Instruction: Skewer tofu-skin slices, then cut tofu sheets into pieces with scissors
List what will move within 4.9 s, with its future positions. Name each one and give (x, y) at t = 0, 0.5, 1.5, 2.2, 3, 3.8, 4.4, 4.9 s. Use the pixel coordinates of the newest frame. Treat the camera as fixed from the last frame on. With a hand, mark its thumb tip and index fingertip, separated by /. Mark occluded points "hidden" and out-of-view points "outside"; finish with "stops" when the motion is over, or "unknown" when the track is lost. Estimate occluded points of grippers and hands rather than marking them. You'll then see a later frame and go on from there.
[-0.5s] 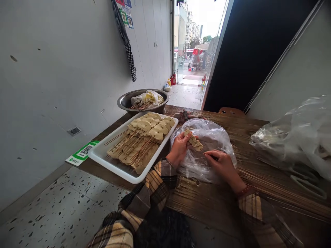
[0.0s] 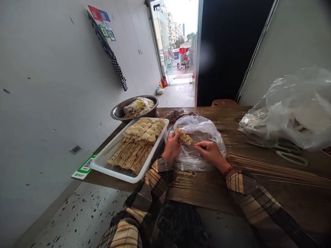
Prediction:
skewer of tofu-skin slices: (186, 138) (194, 128) (186, 137) (146, 140) (146, 136) (146, 134) (141, 134) hidden
bunch of tofu-skin skewers: (143, 132) (143, 132) (141, 134) (136, 131) (136, 131) (135, 131) (133, 131) (137, 136)
left hand: (181, 130)/(182, 131) (185, 139)/(183, 134) (143, 147)/(144, 148) (135, 143)/(138, 145) (136, 144)/(139, 145) (136, 143)/(139, 145) (136, 143)/(139, 146) (142, 148)/(144, 149)
right hand: (195, 146)/(194, 149) (202, 140)/(199, 141) (192, 151)/(191, 149) (151, 148)/(158, 149) (150, 141)/(152, 149) (148, 143)/(150, 146) (148, 145)/(150, 149) (153, 153)/(158, 161)

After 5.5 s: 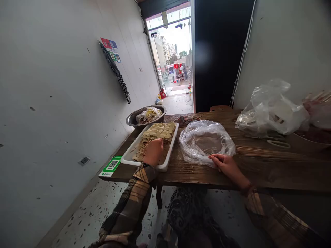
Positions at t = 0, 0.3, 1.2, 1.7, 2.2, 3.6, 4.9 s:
bunch of tofu-skin skewers: (161, 132) (163, 130) (159, 134) (159, 134) (160, 133) (145, 139) (144, 140)
left hand: (162, 141)/(163, 144) (165, 139)/(165, 141) (181, 153)/(181, 144) (171, 149)/(172, 148) (159, 141)/(158, 142) (129, 152)/(133, 153) (127, 156)/(130, 158)
right hand: (211, 157)/(208, 159) (214, 158)/(210, 158) (216, 159)/(213, 158) (215, 159)/(213, 158) (215, 159)/(212, 158) (167, 142)/(166, 144) (165, 142)/(166, 144)

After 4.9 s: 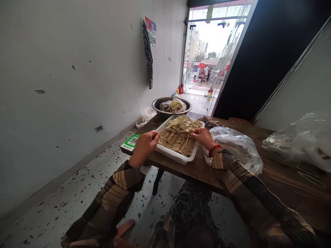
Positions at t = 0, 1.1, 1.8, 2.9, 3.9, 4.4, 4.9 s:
bunch of tofu-skin skewers: (181, 125) (181, 125) (180, 124) (185, 124) (195, 125) (193, 125) (192, 125)
skewer of tofu-skin slices: (195, 125) hidden (175, 139) (212, 131) (225, 141) stops
left hand: (160, 135)/(160, 138) (159, 135)/(159, 139) (157, 133)/(158, 137) (169, 129)/(168, 132) (193, 136)/(189, 138) (192, 139)/(191, 139) unknown

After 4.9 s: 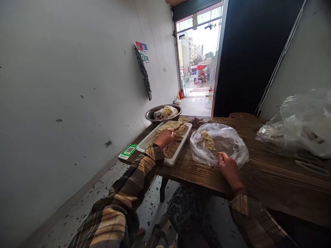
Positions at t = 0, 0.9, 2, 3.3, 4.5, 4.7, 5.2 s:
bunch of tofu-skin skewers: (174, 129) (172, 129) (172, 129) (170, 125) (172, 124) (172, 124) (170, 119)
skewer of tofu-skin slices: (208, 141) (207, 143) (206, 143) (174, 136) (178, 134) (178, 134) hidden
right hand: (219, 156)/(216, 156) (218, 156)/(216, 157) (213, 155)/(214, 160) (177, 140)/(182, 148) (184, 139)/(181, 141) (185, 139)/(180, 140) (209, 152)/(203, 149)

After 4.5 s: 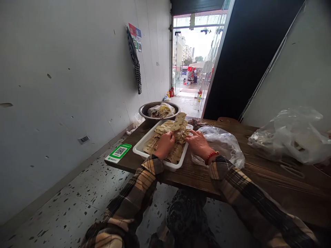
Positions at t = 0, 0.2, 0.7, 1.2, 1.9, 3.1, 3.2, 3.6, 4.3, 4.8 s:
clear plastic bag: (220, 146) (220, 146) (220, 146) (220, 146) (220, 146) (220, 146) (220, 146) (220, 146) (220, 146) (212, 182)
bunch of tofu-skin skewers: (176, 124) (176, 124) (174, 119) (174, 132) stops
left hand: (173, 136)/(174, 139) (173, 136)/(174, 139) (171, 132)/(171, 136) (178, 143)/(174, 144) (177, 146)/(176, 141) (176, 136)/(177, 129) (170, 142)/(170, 136) (171, 173)/(172, 162) (200, 186)/(207, 173) (201, 206)/(206, 205)
right hand: (189, 142)/(184, 143) (189, 142)/(183, 142) (213, 156)/(207, 152) (222, 165)/(216, 160) (231, 173)/(226, 168) (232, 173)/(228, 168) (232, 173)/(228, 167) (224, 178)/(221, 168) (235, 193)/(233, 196) (237, 164)/(238, 156)

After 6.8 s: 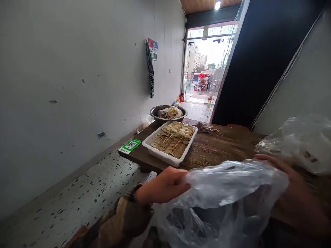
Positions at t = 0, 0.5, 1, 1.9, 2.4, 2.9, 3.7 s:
clear plastic bag: (220, 203) (159, 171) (113, 146) (166, 118) (190, 133) (184, 131) hidden
white plastic tray of tofu skewers: (171, 141) (173, 139) (176, 142) (204, 168) stops
bunch of tofu-skin skewers: (177, 131) (178, 131) (179, 131) (195, 147) stops

